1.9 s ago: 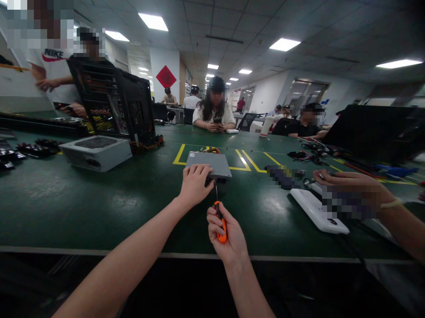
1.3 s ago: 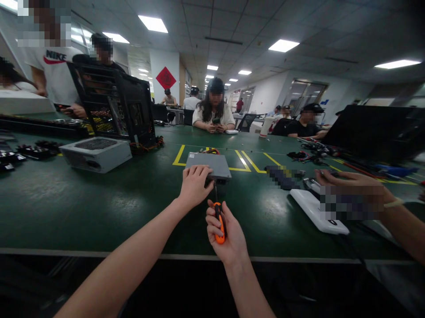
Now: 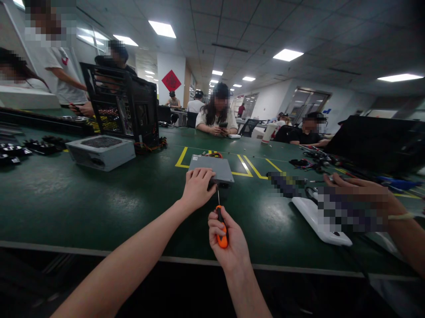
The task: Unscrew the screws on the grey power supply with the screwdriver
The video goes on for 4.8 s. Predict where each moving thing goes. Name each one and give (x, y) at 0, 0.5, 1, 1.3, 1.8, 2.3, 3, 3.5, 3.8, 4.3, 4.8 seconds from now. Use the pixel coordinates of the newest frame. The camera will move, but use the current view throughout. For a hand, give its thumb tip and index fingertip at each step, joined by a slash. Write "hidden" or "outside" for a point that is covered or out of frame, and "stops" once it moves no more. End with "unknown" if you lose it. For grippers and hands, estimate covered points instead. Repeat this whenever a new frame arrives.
right hand: (220, 210)/(218, 209) (221, 210)/(216, 208) (222, 208)/(217, 209) (223, 209)/(217, 207) (222, 209)/(217, 209) (222, 210)/(217, 208) (222, 209)/(218, 209) (222, 208)/(216, 207) (222, 209)/(218, 208) (222, 208)/(216, 207) (216, 204)/(209, 204)

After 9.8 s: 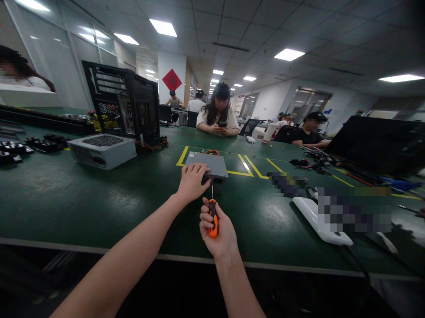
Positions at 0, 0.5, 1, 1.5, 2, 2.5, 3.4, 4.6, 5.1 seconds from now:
orange and black screwdriver: (213, 216) (214, 216) (212, 216) (211, 215) (212, 215) (213, 215) (212, 215) (214, 215) (245, 222)
right hand: (215, 204)/(207, 200) (216, 202)/(210, 203) (214, 203)/(210, 202) (214, 203)/(207, 200) (214, 202)/(209, 202) (214, 203)/(210, 203) (214, 203)/(206, 200) (216, 202)/(211, 203) (243, 212)/(240, 209)

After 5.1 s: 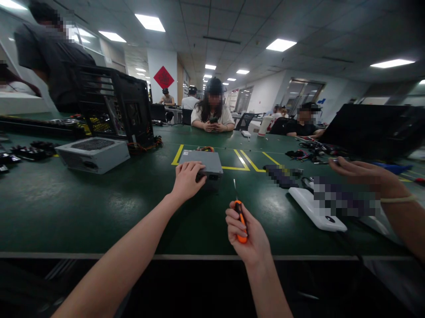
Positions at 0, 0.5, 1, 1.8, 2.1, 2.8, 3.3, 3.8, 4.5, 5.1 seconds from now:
orange and black screwdriver: (240, 217) (250, 222) (250, 200) (251, 155) (253, 159) (247, 164) (247, 172) (250, 170) (238, 205) (232, 205)
left hand: (204, 177)/(205, 167) (218, 196)/(221, 194) (218, 195)/(219, 196) (213, 178)/(213, 178) (214, 179)/(213, 180) (214, 180)/(214, 182) (209, 183)/(212, 180) (211, 178)/(212, 174) (218, 192)/(222, 188) (219, 189)/(223, 183)
right hand: (237, 207)/(234, 205) (250, 210)/(246, 208) (243, 198)/(242, 186) (254, 155)/(260, 152) (251, 155)/(260, 152) (244, 158)/(254, 152) (241, 164)/(254, 163) (248, 161)/(261, 161) (231, 206)/(234, 211) (226, 208)/(229, 213)

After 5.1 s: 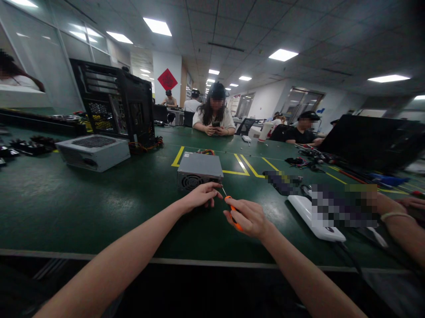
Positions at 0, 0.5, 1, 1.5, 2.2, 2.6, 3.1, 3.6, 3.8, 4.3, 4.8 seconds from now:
orange and black screwdriver: (232, 209) (231, 209) (233, 210) (234, 209) (236, 206) (236, 204) (226, 207) (220, 209) (224, 208) (228, 204) (230, 203)
left hand: (220, 193)/(223, 187) (219, 192)/(222, 186) (219, 191)/(222, 184) (219, 191)/(222, 185) (217, 188)/(222, 184) (217, 186)/(221, 184) (218, 192)/(223, 191) (210, 185)/(213, 170) stops
right hand: (227, 212)/(229, 217) (226, 212)/(229, 216) (228, 212)/(231, 216) (228, 211)/(231, 214) (229, 209)/(231, 209) (232, 207)/(232, 206) (222, 225)/(219, 212) (218, 229)/(212, 218) (221, 222)/(221, 217) (224, 214)/(221, 206) (226, 212)/(223, 205)

